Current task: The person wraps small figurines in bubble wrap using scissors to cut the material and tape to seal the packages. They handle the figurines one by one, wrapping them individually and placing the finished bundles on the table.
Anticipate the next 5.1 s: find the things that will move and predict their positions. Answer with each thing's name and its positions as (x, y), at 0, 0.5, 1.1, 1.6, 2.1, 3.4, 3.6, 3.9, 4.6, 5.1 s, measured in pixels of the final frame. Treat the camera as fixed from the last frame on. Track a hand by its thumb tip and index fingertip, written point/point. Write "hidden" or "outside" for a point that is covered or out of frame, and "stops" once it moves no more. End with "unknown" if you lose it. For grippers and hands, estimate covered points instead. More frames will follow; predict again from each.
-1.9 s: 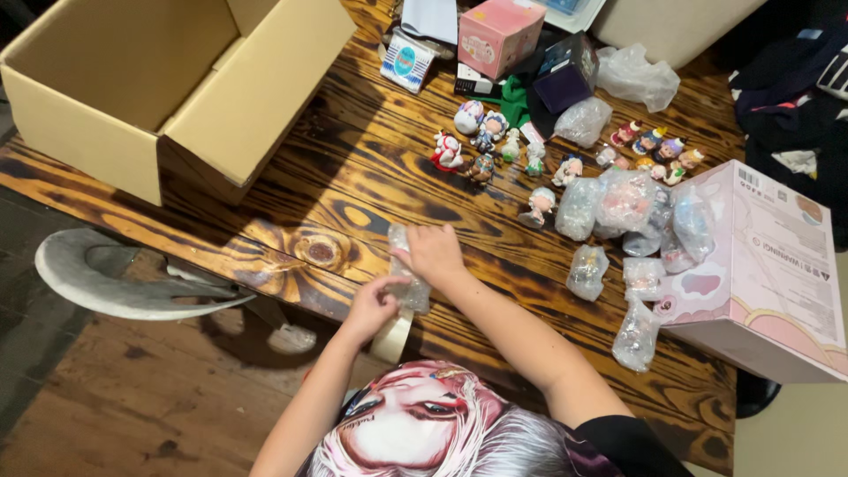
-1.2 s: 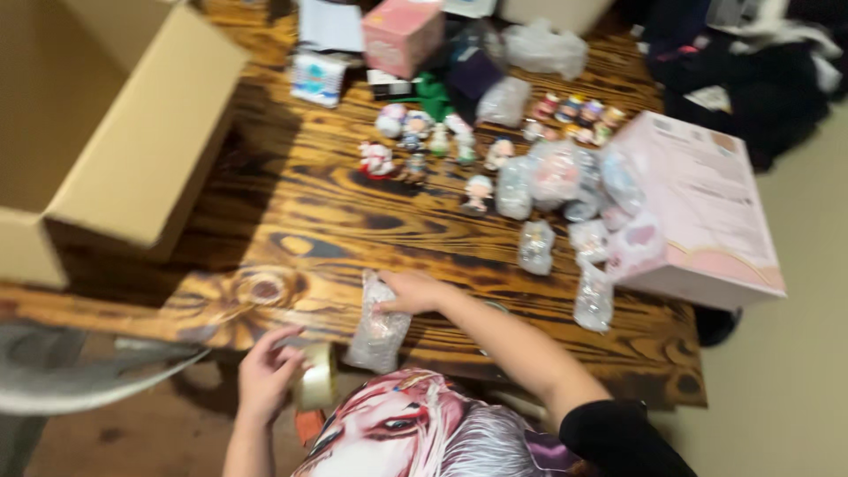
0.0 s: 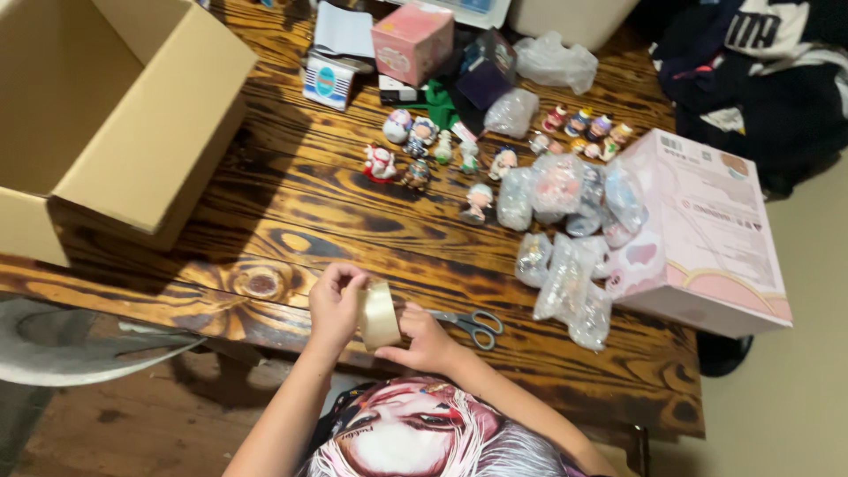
roll of clear packing tape: (378, 315) (350, 289) (330, 273) (313, 265) stops
left hand: (363, 278)/(363, 278) (212, 244)/(209, 248) (231, 264)/(227, 255) (292, 290)/(298, 260) (325, 318)/(327, 295) outside outside outside outside outside
right hand: (376, 357)/(373, 333) (350, 275)/(366, 284) (350, 270)/(359, 274) (373, 295)/(376, 292) outside outside outside outside outside outside

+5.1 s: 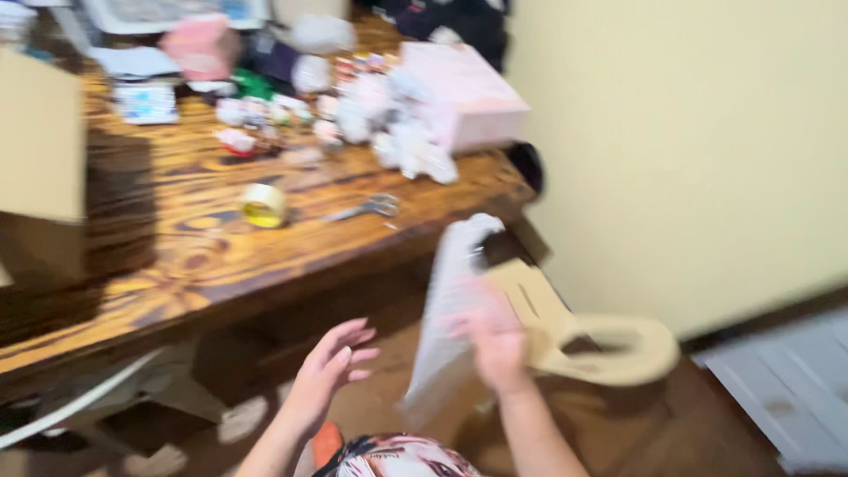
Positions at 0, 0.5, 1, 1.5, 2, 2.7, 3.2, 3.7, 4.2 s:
long bubble wrap sheet: (448, 311) (242, 278) (252, 172) (144, 148) (37, 176) (58, 225) (66, 197) (73, 189) (66, 175)
left hand: (345, 354)/(354, 325) (116, 298)/(174, 269) outside (24, 347)/(25, 337) outside outside outside (10, 335)/(10, 337) outside/(0, 307)
right hand: (474, 314)/(473, 281) (364, 213)/(364, 193) outside outside outside outside outside outside (50, 307)/(51, 295)

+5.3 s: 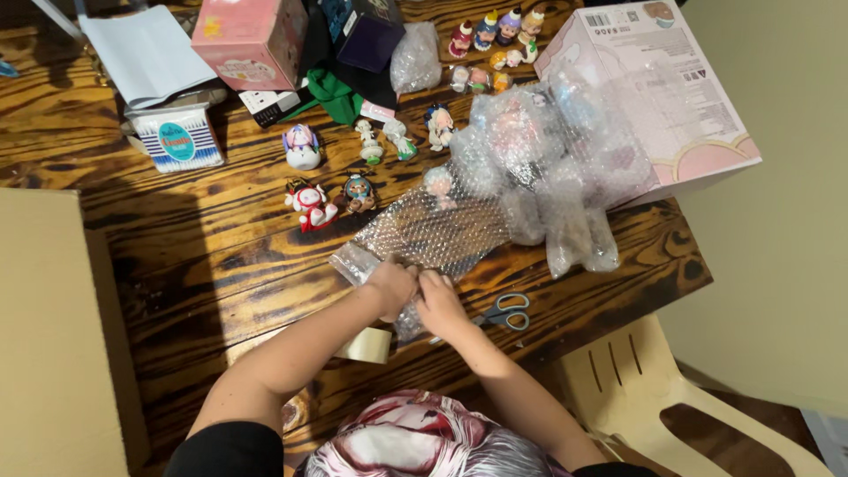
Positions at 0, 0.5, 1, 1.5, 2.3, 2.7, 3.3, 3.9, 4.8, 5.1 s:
gray-handled scissors: (490, 317) (490, 317) (490, 317) (490, 317) (495, 345) (453, 352) (444, 338) (444, 338) (439, 331) (442, 312)
blue and white figurine: (384, 289) (406, 269) (401, 268) (384, 271) (363, 267) (364, 263) (367, 262) (367, 262) (374, 261) (382, 269)
left hand: (390, 310)/(405, 286) (423, 272)/(423, 254) (403, 277)/(424, 257) (386, 266)/(367, 234) (377, 263)/(373, 253) (374, 263)/(371, 256) (377, 266)/(374, 257) (377, 267)/(373, 259) (388, 270)/(385, 258) (397, 279)/(396, 266)
right hand: (418, 298)/(418, 275) (433, 266)/(433, 267) (425, 270)/(435, 273) (395, 299)/(404, 286) (526, 358)/(523, 341) (470, 371)/(459, 382) (461, 354)/(449, 369) (457, 360)/(454, 371) (446, 349)/(446, 360) (447, 328)/(445, 341)

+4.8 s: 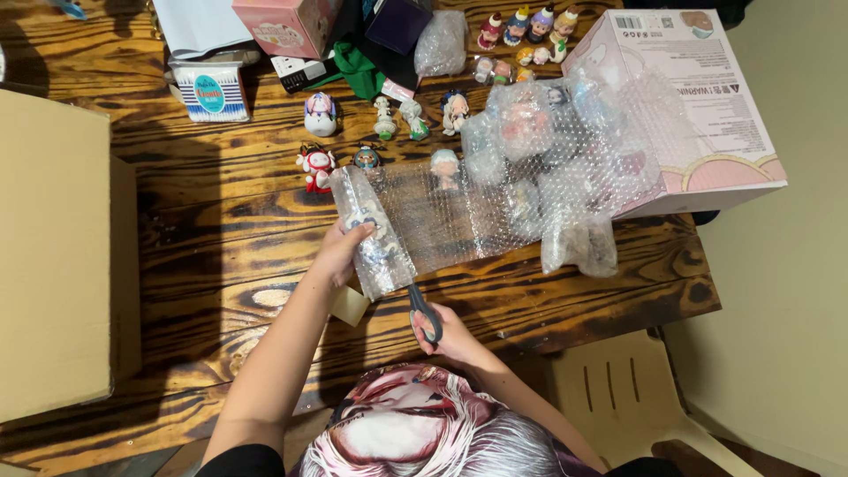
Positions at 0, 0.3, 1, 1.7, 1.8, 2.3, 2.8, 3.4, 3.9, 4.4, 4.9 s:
roll of clear packing tape: (348, 306) (348, 306) (348, 306) (348, 306) (348, 306) (348, 306) (348, 306) (348, 306) (348, 306) (315, 282) (348, 294)
gray-handled scissors: (416, 297) (421, 278) (413, 265) (441, 248) (453, 252) stops
blue and white figurine: (371, 235) (376, 242) (375, 253) (306, 272) (262, 288) (228, 378) (251, 420) (235, 460) outside outside (194, 474)
left hand: (373, 228)/(372, 218) (379, 237)/(381, 226) (377, 248)/(378, 236) (302, 268)/(303, 250) (254, 293)/(255, 267) (219, 397)/(213, 357) (270, 424)/(261, 415) outside/(222, 451) outside outside outside
right hand: (418, 310)/(417, 322) (421, 290)/(418, 304) (411, 278)/(409, 283) (441, 271)/(452, 264) (463, 273)/(470, 264) (399, 286)/(397, 275) (283, 440)/(254, 398) (256, 463)/(215, 451) (246, 298)/(254, 280) (271, 278)/(285, 251) (326, 293)/(323, 266)

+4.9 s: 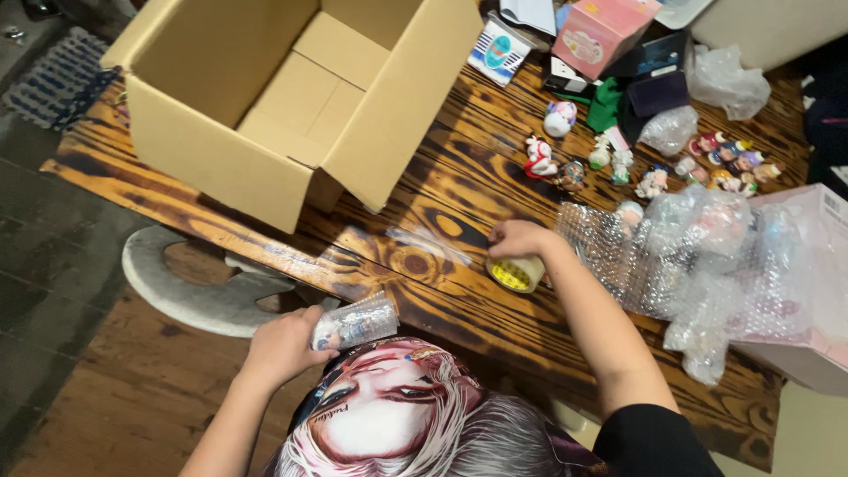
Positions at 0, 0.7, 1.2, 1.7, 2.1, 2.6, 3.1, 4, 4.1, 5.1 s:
roll of clear packing tape: (515, 270) (514, 277) (545, 283) (545, 283) (545, 283) (545, 283) (545, 283) (486, 177) (505, 183) (685, 307)
blue and white figurine: (348, 326) (365, 310) (360, 264) (388, 251) (477, 224) (543, 202) (538, 189) (610, 113) (641, 100) (621, 146)
left hand: (334, 356)/(316, 323) (352, 339)/(340, 291) (355, 294)/(324, 267) (379, 276)/(357, 257) (462, 247)/(460, 211) (521, 211)/(534, 178) (540, 207)/(564, 179) (583, 122)/(627, 99) (608, 112)/(657, 88) (606, 168)/(601, 136)
right hand: (494, 260)/(492, 238) (473, 273)/(487, 265) (452, 265)/(468, 257) (456, 242)/(458, 240) (515, 246)/(516, 242) (541, 216)/(539, 218) (542, 197)/(544, 210) (489, 212)/(488, 196) (492, 208)/(496, 190) (672, 307)/(636, 292)

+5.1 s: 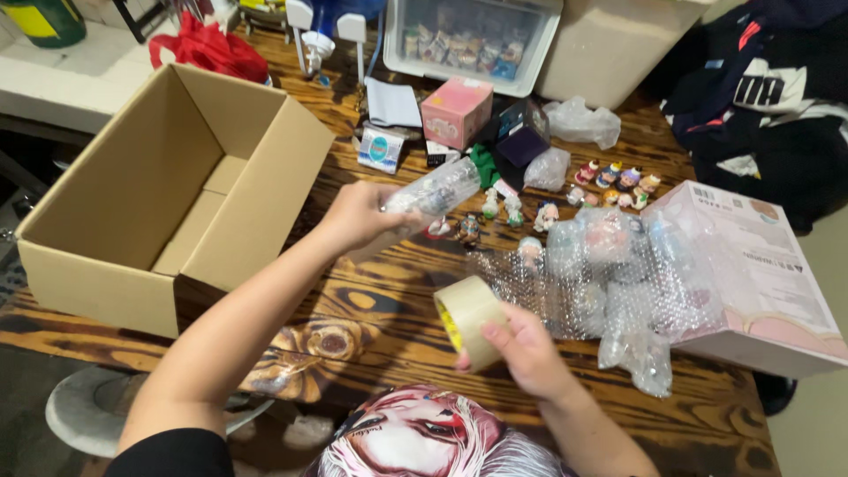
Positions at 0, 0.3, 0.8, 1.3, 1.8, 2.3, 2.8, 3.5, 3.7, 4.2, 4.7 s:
roll of clear packing tape: (472, 322) (492, 345) (509, 406) (522, 424) (487, 378) (419, 317) stops
gray-handled scissors: (518, 342) (518, 342) (518, 342) (518, 342) (518, 342) (510, 338) (451, 410) (427, 398) (450, 405) (492, 373) (492, 373)
blue and white figurine: (424, 199) (427, 270) (437, 357) (445, 368) (424, 349) (357, 340) (370, 342) (376, 347) (374, 343) (371, 341) (363, 347)
left hand: (414, 220)/(409, 195) (419, 272)/(418, 274) (413, 354)/(446, 347) (410, 378)/(461, 355) (427, 342)/(439, 332) (360, 328)/(367, 331) (360, 329)/(389, 329) (369, 338)/(387, 335) (367, 333)/(395, 332) (367, 337)/(388, 336) (354, 335)/(392, 333)
right hand: (487, 326)/(466, 320) (513, 335)/(492, 341) (536, 401)/(523, 416) (564, 426)/(537, 425) (509, 391)/(501, 391) (512, 365)/(527, 354) (482, 435)/(454, 442) (439, 411)/(421, 417) (455, 427)/(451, 422) (398, 359)/(404, 327) (398, 353)/(393, 334)

